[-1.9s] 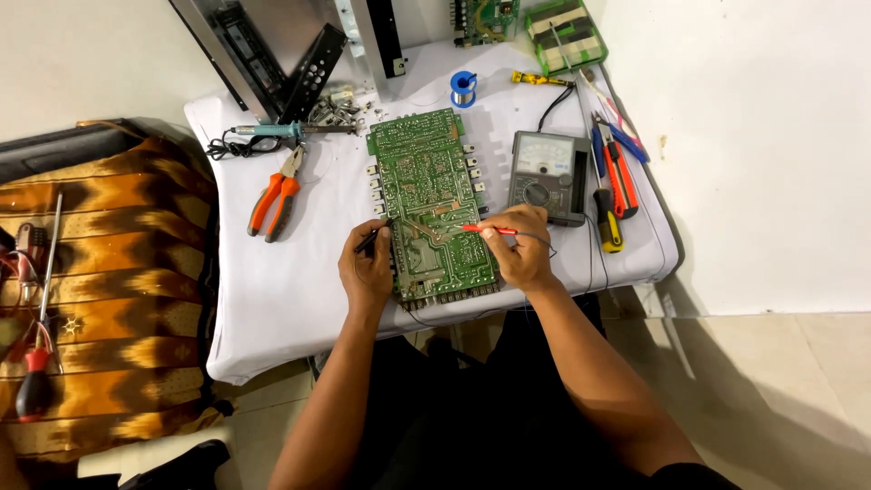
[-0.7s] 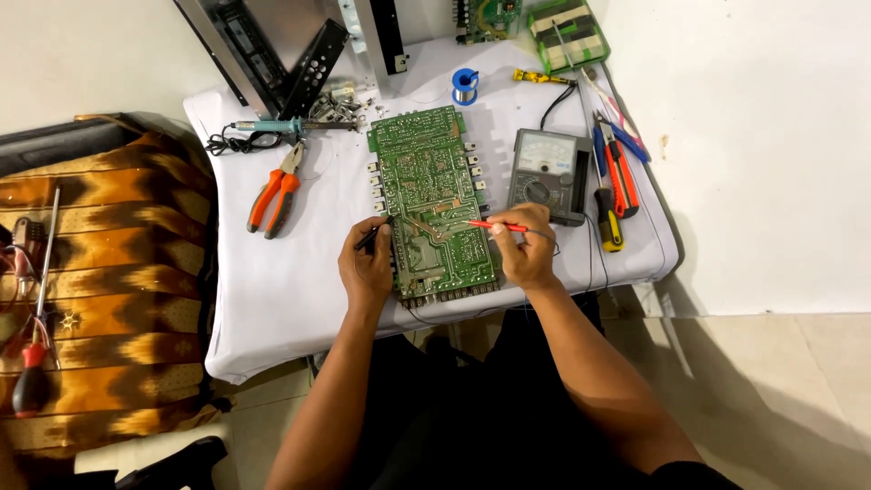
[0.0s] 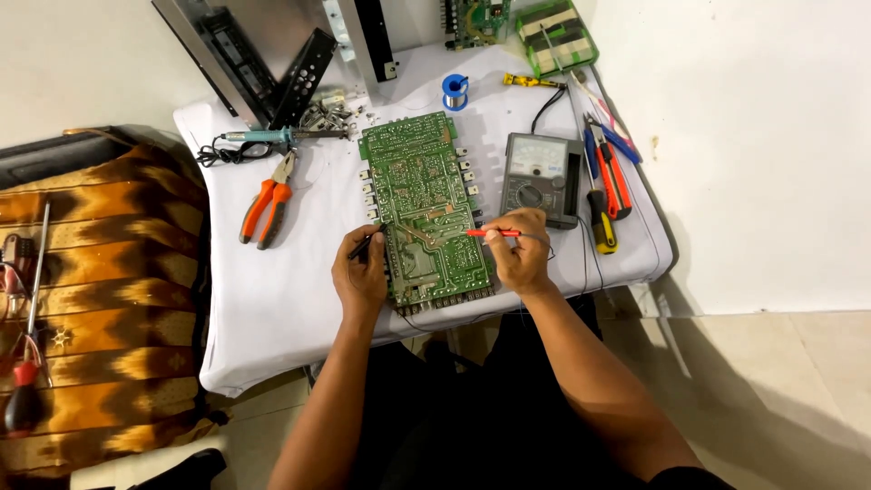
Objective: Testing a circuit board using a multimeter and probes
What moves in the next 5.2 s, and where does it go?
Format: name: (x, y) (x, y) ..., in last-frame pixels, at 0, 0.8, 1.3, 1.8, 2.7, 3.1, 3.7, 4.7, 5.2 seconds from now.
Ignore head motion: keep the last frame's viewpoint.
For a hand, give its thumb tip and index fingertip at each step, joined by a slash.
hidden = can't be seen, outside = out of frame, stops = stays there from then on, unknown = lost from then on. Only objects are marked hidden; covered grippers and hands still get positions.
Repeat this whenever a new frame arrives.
red multimeter probe: (494, 233) (481, 236) (482, 239) (482, 238) (482, 239) (483, 239) (482, 239) (475, 242) (483, 231)
right hand: (488, 231)/(484, 232) (475, 234)/(471, 234) (478, 236)/(474, 238) (477, 236)/(474, 238) (478, 237)/(475, 239) (479, 236)/(474, 239) (479, 235)/(474, 238) (472, 238)/(468, 243) unknown

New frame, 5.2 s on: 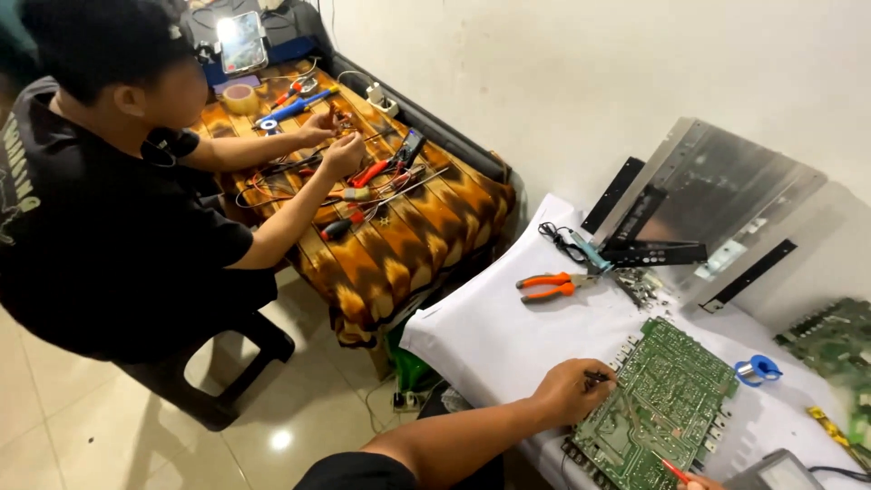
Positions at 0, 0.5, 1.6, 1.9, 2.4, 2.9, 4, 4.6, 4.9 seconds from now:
red multimeter probe: (691, 488) (696, 489) outside outside outside outside outside stops

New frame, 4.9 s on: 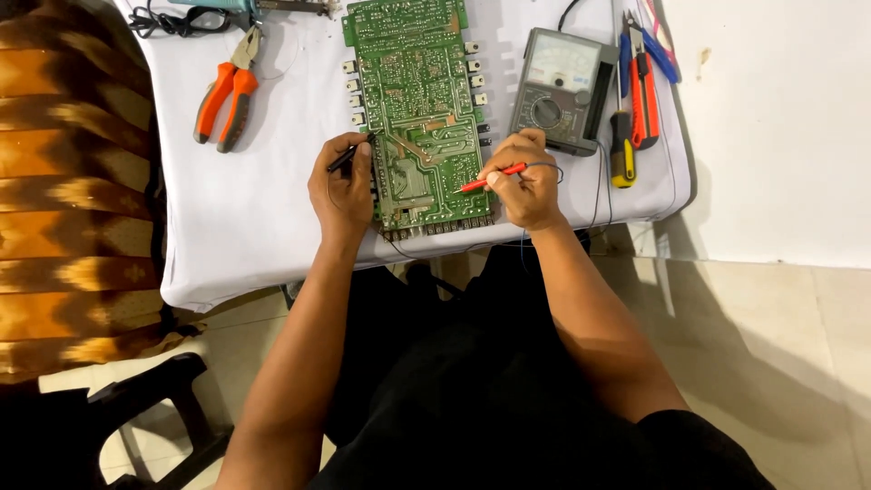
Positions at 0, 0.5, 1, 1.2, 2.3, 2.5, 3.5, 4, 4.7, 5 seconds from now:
red multimeter probe: (494, 177) (497, 180) (498, 180) (500, 181) (509, 183) stops
right hand: (486, 173)/(484, 182) (490, 176)/(488, 185) (491, 177)/(488, 187) (492, 177)/(489, 188) (499, 181)/(496, 190) stops

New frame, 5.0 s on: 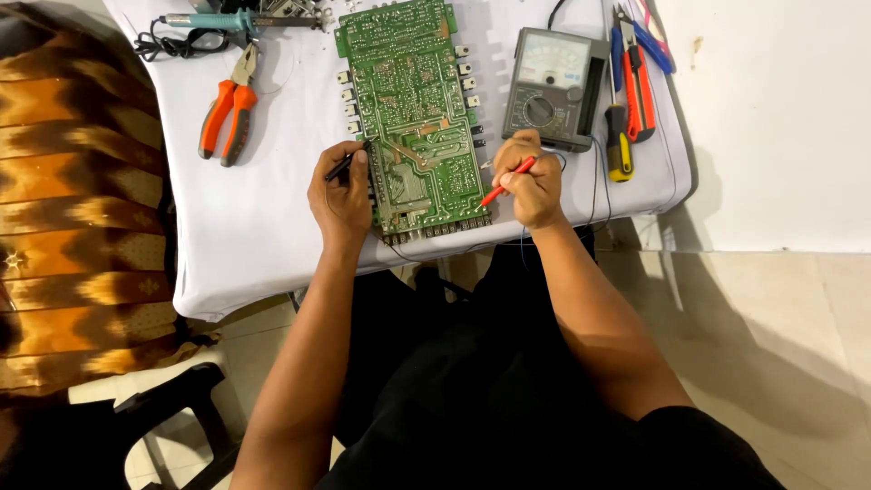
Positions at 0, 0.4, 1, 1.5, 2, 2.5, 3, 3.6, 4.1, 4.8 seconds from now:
red multimeter probe: (508, 181) (483, 189) (480, 190) (478, 189) (478, 188) (478, 188) (495, 158) (506, 141) stops
right hand: (499, 177)/(495, 189) (476, 188)/(473, 197) (472, 188)/(470, 196) (469, 188)/(468, 196) (467, 188)/(468, 196) (467, 188)/(467, 195) (489, 159)/(481, 157) (501, 143)/(497, 135) stops

